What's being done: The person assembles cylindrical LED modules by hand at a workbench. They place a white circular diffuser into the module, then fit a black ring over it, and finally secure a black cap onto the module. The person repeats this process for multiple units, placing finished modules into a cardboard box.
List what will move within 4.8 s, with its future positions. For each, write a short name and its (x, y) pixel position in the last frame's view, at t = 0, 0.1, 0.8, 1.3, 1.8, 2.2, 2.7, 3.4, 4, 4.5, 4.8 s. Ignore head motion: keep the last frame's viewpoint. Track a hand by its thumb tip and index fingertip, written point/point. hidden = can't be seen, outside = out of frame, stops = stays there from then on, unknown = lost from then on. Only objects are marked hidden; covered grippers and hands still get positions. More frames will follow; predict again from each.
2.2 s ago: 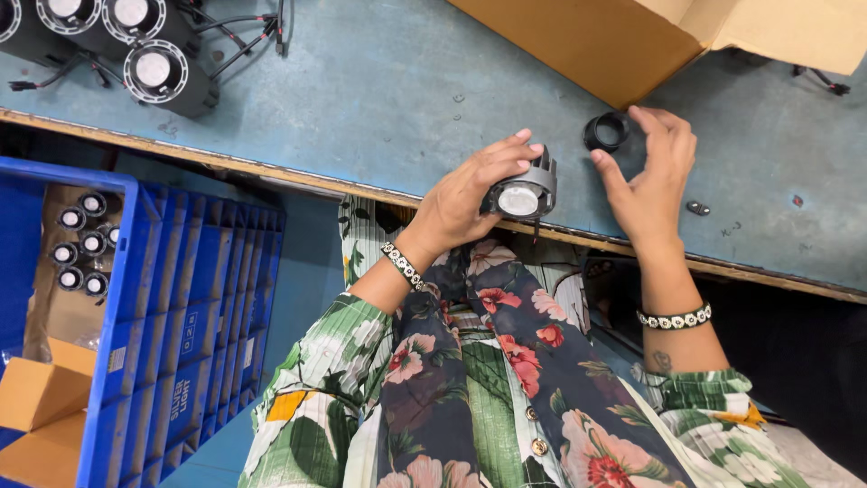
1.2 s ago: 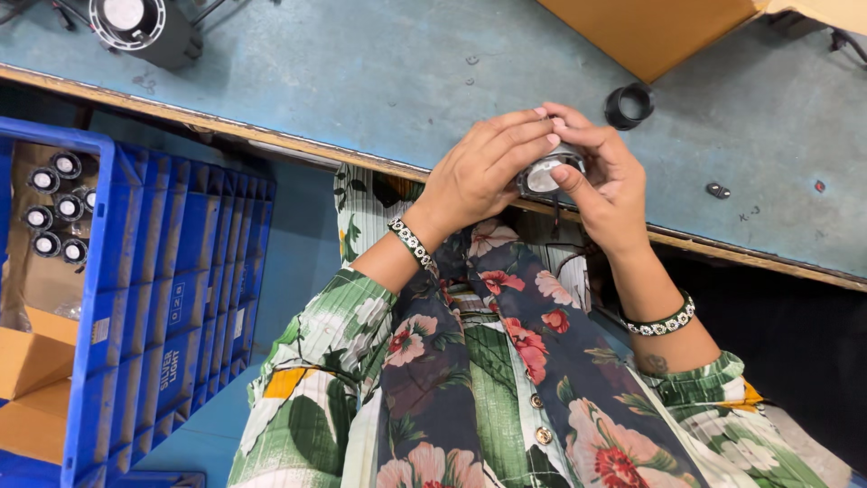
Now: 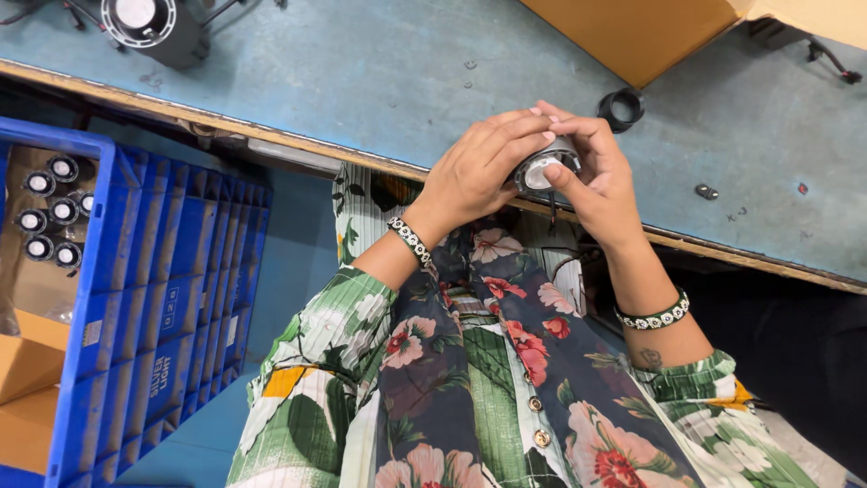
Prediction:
black cylindrical LED module with cable: (545, 165) (546, 165) (530, 144) (534, 143) (537, 141) (539, 140) (538, 140) (532, 147) stops
white circular diffuser lens: (540, 174) (541, 172) (544, 147) (545, 149) stops
left hand: (520, 176)/(548, 135) (520, 177)/(548, 133) (538, 164)/(522, 110) (536, 165)/(526, 113) (540, 167)/(527, 111) (541, 168)/(529, 112) (535, 164)/(529, 118) (534, 175)/(525, 123) stops
right hand: (546, 168)/(555, 130) (546, 163)/(555, 129) (526, 158)/(563, 130) (538, 161)/(560, 132) (535, 161)/(566, 132) (546, 162)/(565, 128) (547, 159)/(568, 128) (540, 165)/(561, 130) stops

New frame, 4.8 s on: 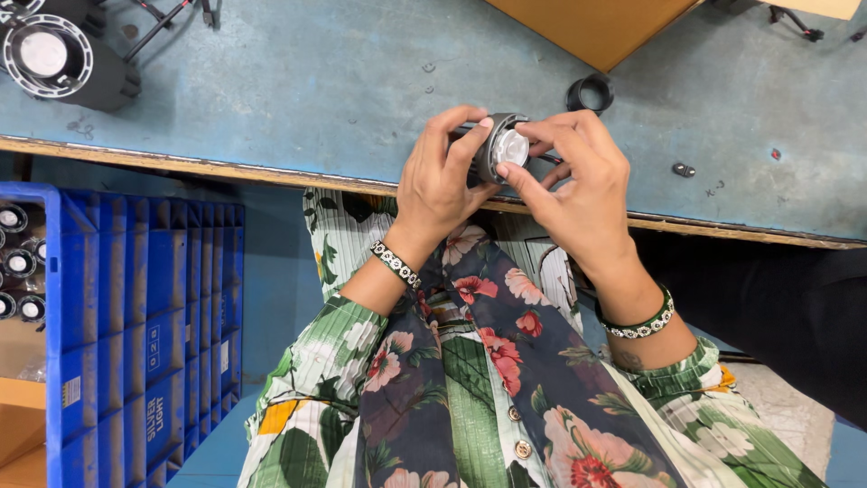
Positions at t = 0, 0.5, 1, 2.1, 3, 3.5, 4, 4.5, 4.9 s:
black cylindrical LED module with cable: (497, 146) (491, 160) (488, 164) (465, 146) (482, 146) (480, 148) (484, 145) (482, 141) (482, 135)
black plastic ring: (589, 95) (589, 95) (589, 95) (589, 95) (581, 89) (505, 142) (483, 146) (485, 142) (489, 135)
white circular diffuser lens: (511, 149) (498, 164) (494, 169) (465, 143) (483, 144) (483, 148) (492, 141) (493, 136) (492, 131)
left hand: (503, 172)/(485, 121) (495, 196)/(495, 120) (499, 182)/(491, 122) (500, 187)/(470, 114) (498, 184)/(477, 113) (506, 180)/(478, 114) (504, 174)/(477, 108) stops
right hand: (501, 166)/(519, 127) (494, 181)/(500, 145) (489, 188)/(500, 154) (515, 178)/(549, 125) (577, 111)/(590, 65) (515, 170)/(507, 110) (491, 171)/(479, 119) (487, 166)/(488, 117) (469, 157)/(501, 108)

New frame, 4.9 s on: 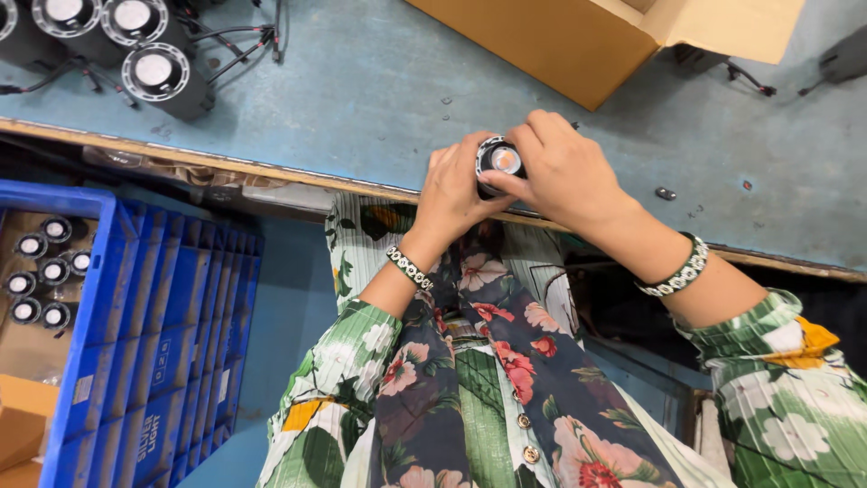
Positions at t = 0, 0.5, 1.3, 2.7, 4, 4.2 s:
black cylindrical LED module with cable: (497, 164) (499, 169) (502, 179) (509, 181) (497, 190) (496, 193)
black plastic ring: (504, 161) (502, 167) (506, 173) (512, 178) (507, 189) (506, 192)
white circular diffuser lens: (505, 161) (508, 163) (511, 175) (515, 180) (510, 193) (509, 197)
left hand: (511, 195)/(493, 138) (519, 196)/(491, 137) (518, 203)/(491, 146) (521, 210)/(499, 150) (518, 206)/(489, 151) (507, 197)/(492, 152)
right hand: (487, 180)/(515, 141) (502, 186)/(499, 144) (501, 191)/(517, 129) (500, 196)/(531, 140) (507, 216)/(512, 168) (503, 221)/(516, 169)

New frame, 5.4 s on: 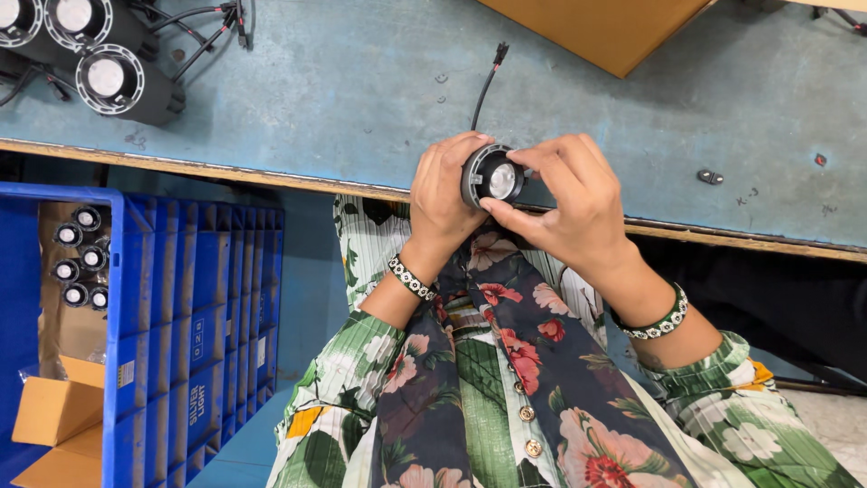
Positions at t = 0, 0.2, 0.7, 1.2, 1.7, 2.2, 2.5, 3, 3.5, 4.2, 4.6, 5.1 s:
right hand: (490, 198)/(515, 155) (496, 217)/(500, 158) (492, 210)/(501, 157) (481, 200)/(512, 150) (493, 206)/(495, 159) (487, 207)/(497, 158) (501, 203)/(484, 169) (492, 203)/(509, 158) (503, 207)/(501, 159) (494, 204)/(514, 161) (492, 222)/(507, 151) (497, 207)/(508, 157)

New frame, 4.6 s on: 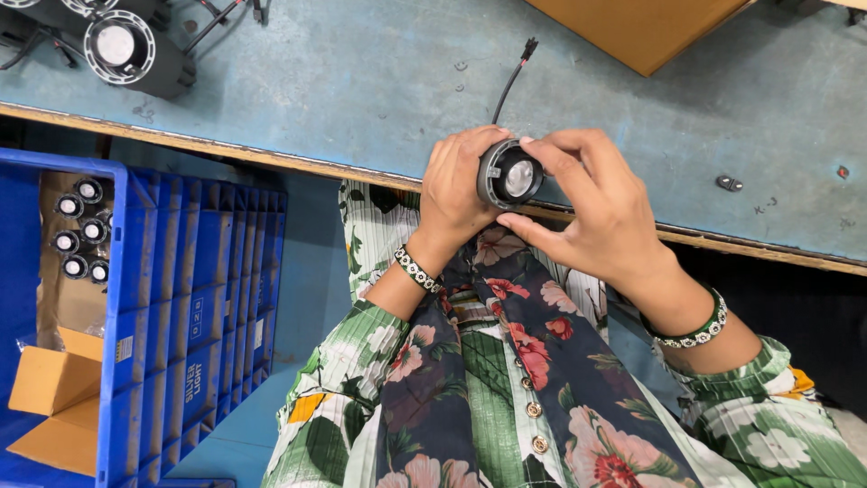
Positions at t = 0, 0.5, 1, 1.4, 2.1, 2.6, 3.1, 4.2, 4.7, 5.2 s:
right hand: (510, 216)/(531, 144) (516, 201)/(531, 149) (508, 192)/(534, 149) (521, 203)/(521, 151) (509, 189)/(537, 151) (518, 199)/(525, 148) (519, 203)/(519, 156) (504, 200)/(531, 136) (525, 199)/(523, 154) (518, 196)/(535, 150)

